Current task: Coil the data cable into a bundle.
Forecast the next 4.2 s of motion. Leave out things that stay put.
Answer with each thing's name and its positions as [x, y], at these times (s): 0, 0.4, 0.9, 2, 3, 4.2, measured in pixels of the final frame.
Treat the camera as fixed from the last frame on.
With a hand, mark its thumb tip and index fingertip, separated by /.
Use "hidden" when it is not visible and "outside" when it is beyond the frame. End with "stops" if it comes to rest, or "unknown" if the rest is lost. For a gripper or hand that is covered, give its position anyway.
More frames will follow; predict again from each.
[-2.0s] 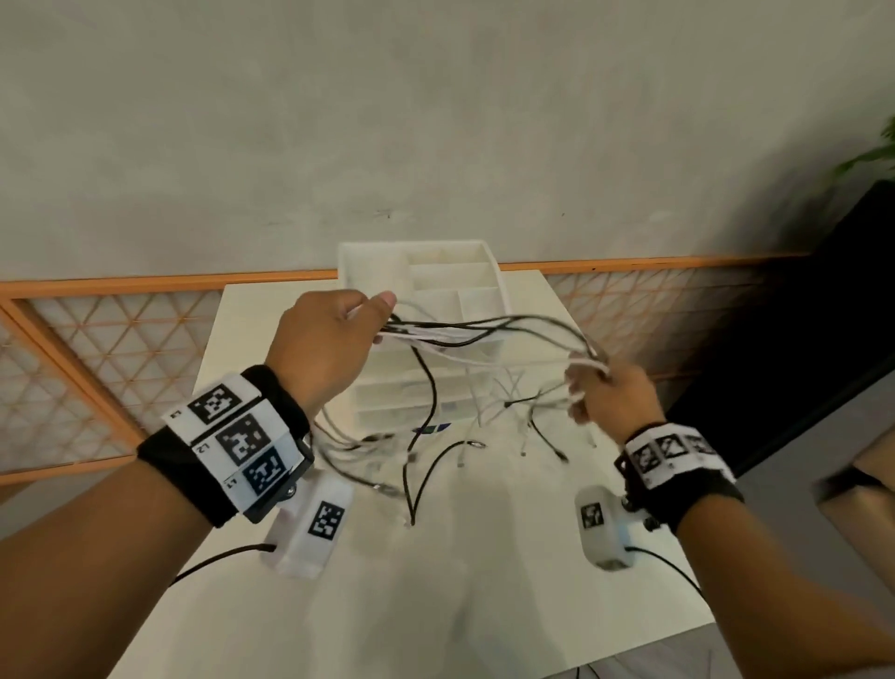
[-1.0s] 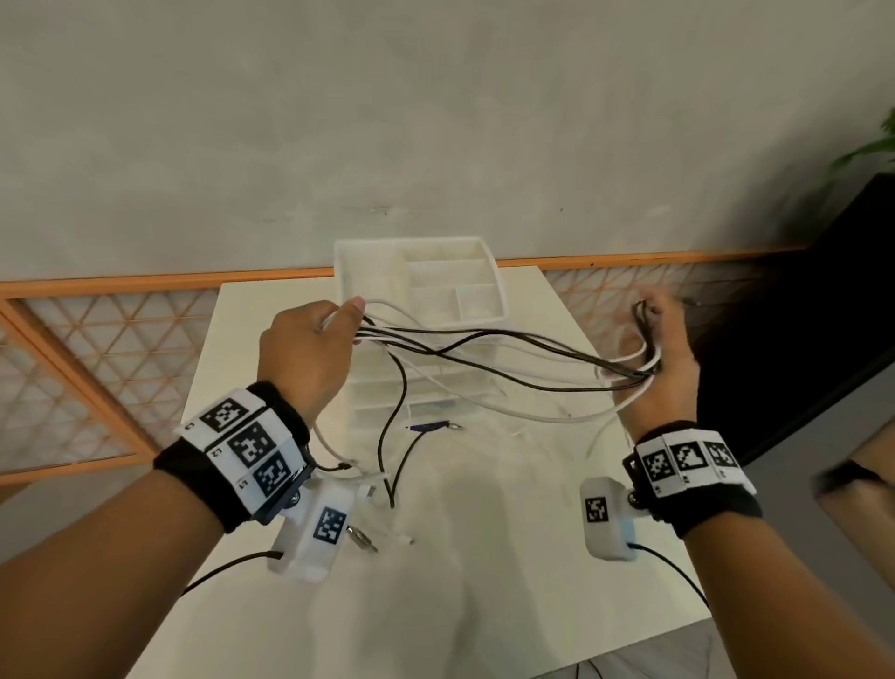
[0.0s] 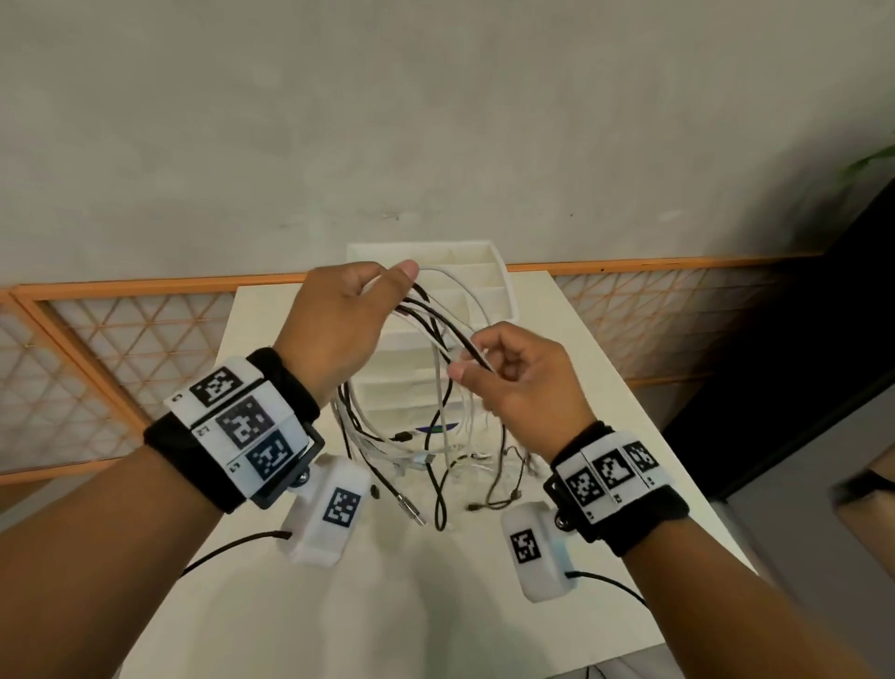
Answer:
bunch of black and white data cables: [431, 322] [383, 313] [446, 351] [410, 334] [386, 367] [387, 296]
left hand: [414, 257]/[370, 310] [337, 218]/[293, 275] [440, 281]/[390, 326] [378, 253]/[340, 316] [347, 285]/[342, 341] [328, 184]/[325, 250]
right hand: [450, 367]/[465, 365] [524, 454]/[543, 488] [508, 359]/[500, 324] [534, 410]/[553, 438] [570, 391]/[577, 424] [574, 416]/[579, 406]

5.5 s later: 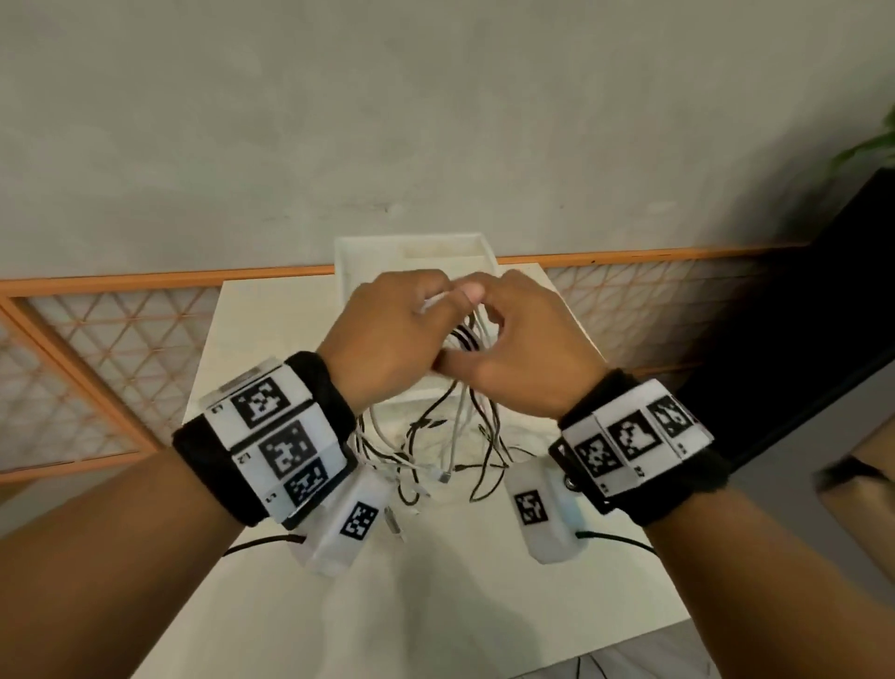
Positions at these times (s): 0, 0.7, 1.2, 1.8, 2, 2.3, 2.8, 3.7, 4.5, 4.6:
bunch of black and white data cables: [454, 399] [490, 303] [499, 287] [537, 475] [550, 437] [540, 468] [527, 467] [545, 458] stops
left hand: [478, 281]/[461, 326] [404, 348]/[388, 418] [382, 305]/[360, 358] [419, 428]/[409, 465] [440, 450]/[427, 473] [385, 534]/[371, 556] [377, 531]/[393, 502] [382, 414]/[420, 473] [395, 457]/[406, 477] [393, 447]/[416, 474]
right hand: [429, 351]/[438, 301] [587, 236]/[573, 235] [587, 228]/[586, 225] [573, 443]/[559, 407] [451, 504]/[443, 474] [437, 553]/[443, 537] [421, 521]/[400, 507] [422, 486]/[399, 489] [411, 499]/[417, 495] [413, 493]/[412, 489]

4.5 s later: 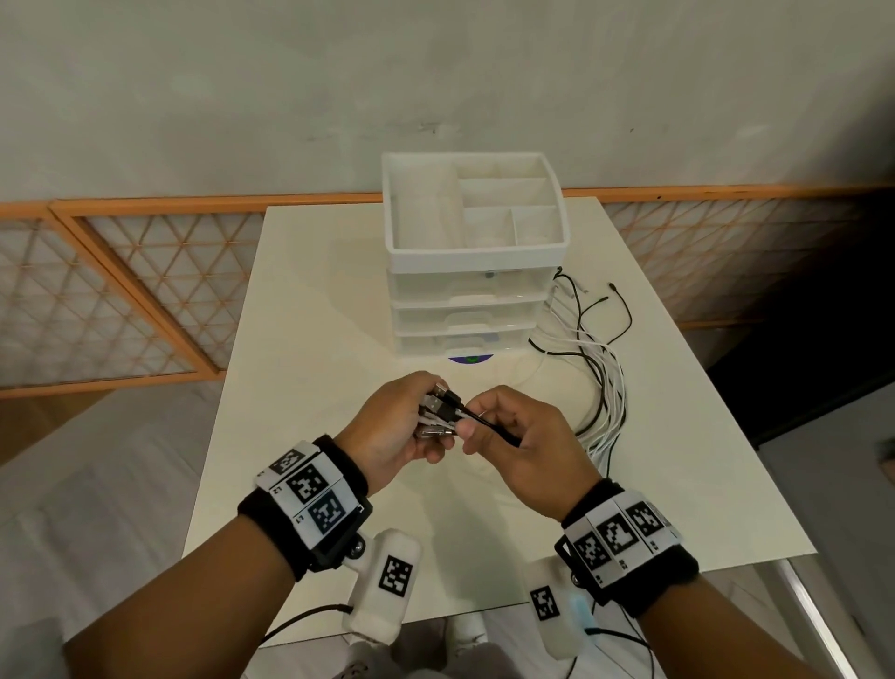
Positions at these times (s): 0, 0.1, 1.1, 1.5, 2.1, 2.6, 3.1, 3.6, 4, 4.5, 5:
bunch of black and white data cables: [606, 399] [604, 399] [603, 389] [597, 371] [508, 397] [496, 312] [454, 377] [462, 366] [440, 361] [485, 394] [435, 348]
left hand: [442, 385]/[454, 405] [441, 374]/[464, 403] [437, 378]/[434, 395] [515, 342]/[512, 389] [494, 337]/[458, 418] [451, 296]/[468, 340] [482, 367]/[483, 380] [491, 376]/[479, 400] [493, 338]/[470, 362] [513, 433]/[494, 433] [452, 354]/[452, 378]
right hand: [459, 426]/[464, 423] [461, 421]/[459, 417] [471, 419]/[482, 434] [478, 406]/[480, 435] [473, 406]/[472, 389] [538, 352]/[521, 326] [514, 364]/[500, 321] [479, 333]/[473, 296] [467, 438]/[527, 449] [525, 395]/[540, 407] [543, 368]/[527, 376]

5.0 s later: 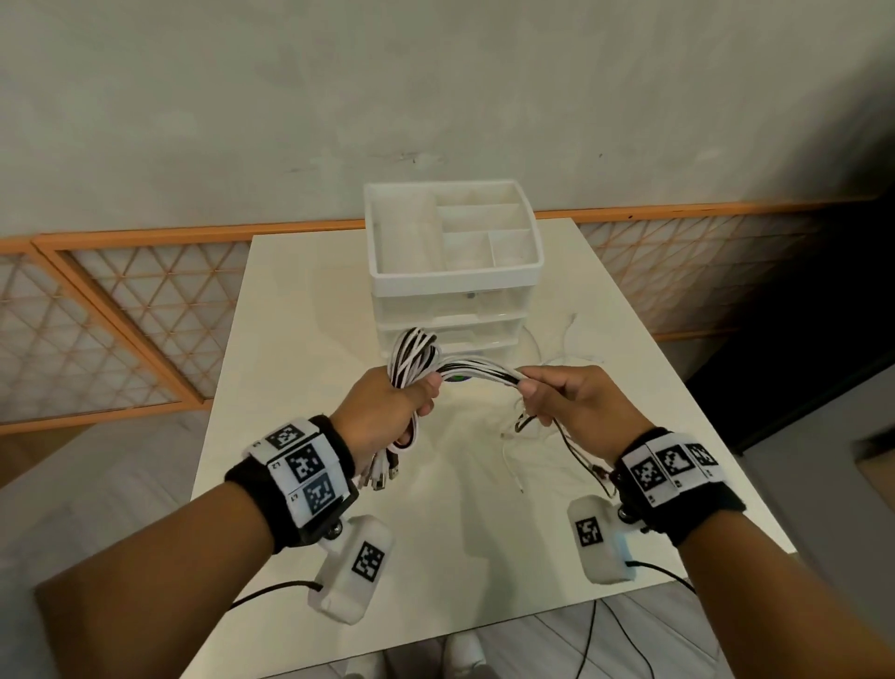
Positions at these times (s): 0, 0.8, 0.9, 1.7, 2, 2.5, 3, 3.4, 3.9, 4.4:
bunch of black and white data cables: [420, 367] [428, 351] [431, 348] [437, 306] [429, 309] [452, 353] [492, 377] [476, 349] [444, 337] [428, 331]
left hand: [436, 372]/[437, 395] [469, 333]/[465, 353] [468, 334]/[470, 355] [472, 279]/[481, 325] [459, 280]/[467, 325] [490, 336]/[484, 360] [511, 408]/[494, 407] [476, 369]/[483, 346] [489, 316]/[459, 335] [482, 322]/[456, 332]
right hand: [523, 382]/[509, 390] [442, 400]/[440, 369] [439, 399]/[437, 377] [435, 414]/[454, 400] [428, 437]/[448, 395] [497, 416]/[526, 424] [523, 384]/[538, 388] [494, 366]/[509, 372] [495, 356]/[478, 349] [446, 377]/[438, 349]

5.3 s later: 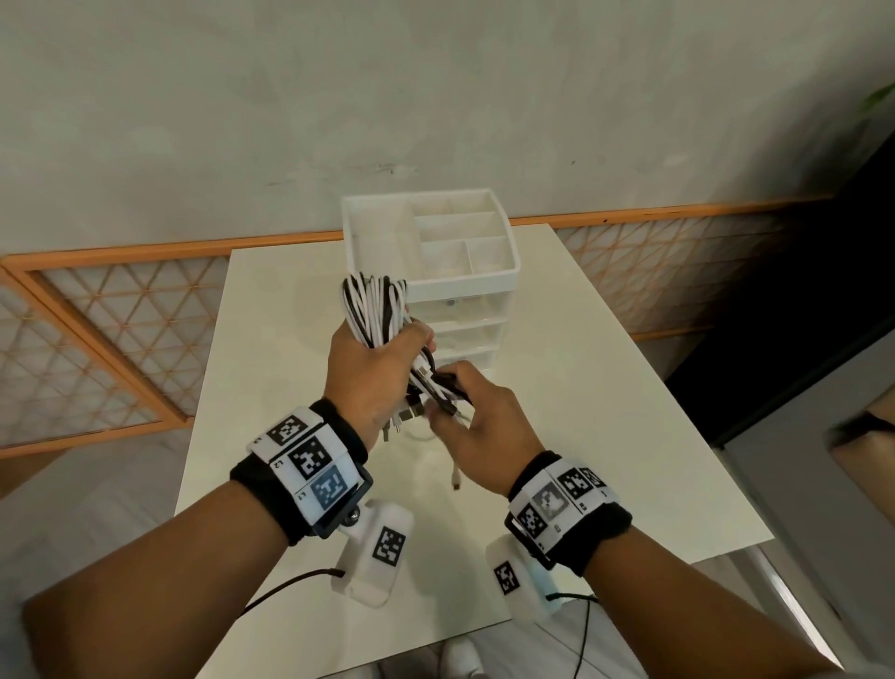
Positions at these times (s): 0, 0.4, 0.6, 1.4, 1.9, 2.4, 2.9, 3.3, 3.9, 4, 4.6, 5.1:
bunch of black and white data cables: [386, 333] [364, 317] [369, 315] [441, 357] [417, 344] [437, 355] [429, 365] [428, 365] [429, 367] [431, 369] [443, 378] [441, 363]
left hand: [428, 326]/[431, 336] [401, 304]/[405, 303] [403, 305]/[406, 302] [463, 382]/[458, 361] [434, 362]/[430, 350] [478, 343]/[474, 337] [465, 343]/[466, 350] [463, 335]/[466, 342] [457, 338]/[463, 337] [462, 341]/[469, 342] [475, 366]/[481, 371] [482, 338]/[482, 344]
right hand: [430, 412]/[431, 383] [464, 379]/[450, 373] [462, 386]/[446, 402] [467, 401]/[449, 347] [489, 349]/[476, 378] [478, 339]/[461, 366] [463, 359]/[449, 354] [446, 369]/[444, 362] [477, 350]/[467, 354] [478, 346]/[470, 352] [486, 338]/[481, 337] [468, 361]/[476, 354]

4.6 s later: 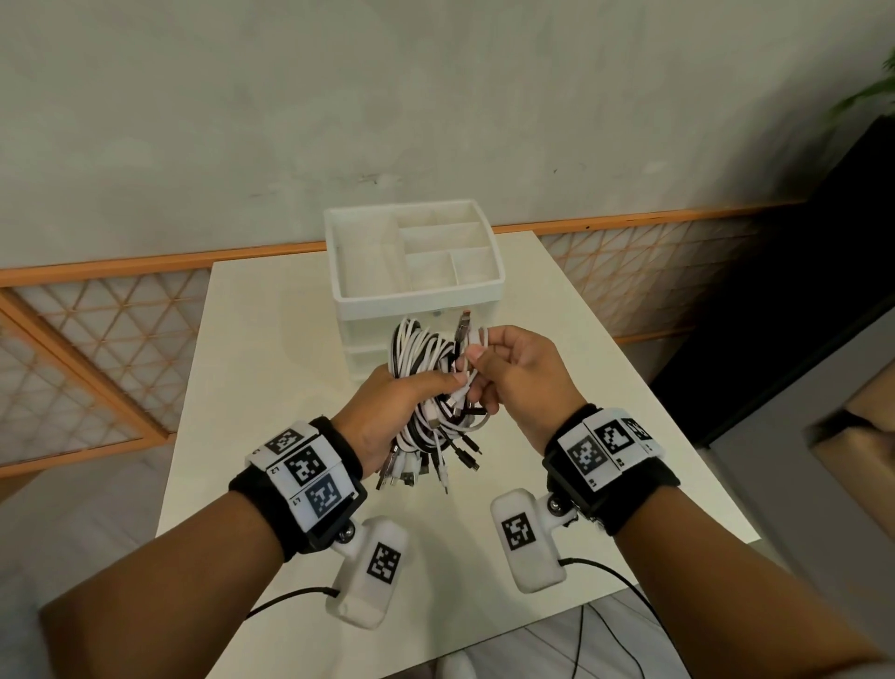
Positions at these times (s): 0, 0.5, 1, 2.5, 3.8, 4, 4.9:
bunch of black and white data cables: [431, 392] [428, 378] [420, 390] [428, 385] [413, 395] [425, 383] [421, 389]
left hand: [462, 380]/[469, 384] [469, 352]/[469, 357] [450, 378]/[450, 392] [476, 362]/[475, 353] [445, 391]/[448, 381] [456, 394]/[450, 398] [454, 403]/[454, 381]
right hand: [473, 350]/[467, 350] [455, 374]/[463, 368] [447, 392]/[442, 386] [480, 340]/[467, 336] [458, 355]/[465, 338] [402, 422]/[415, 343] [403, 442]/[407, 358]

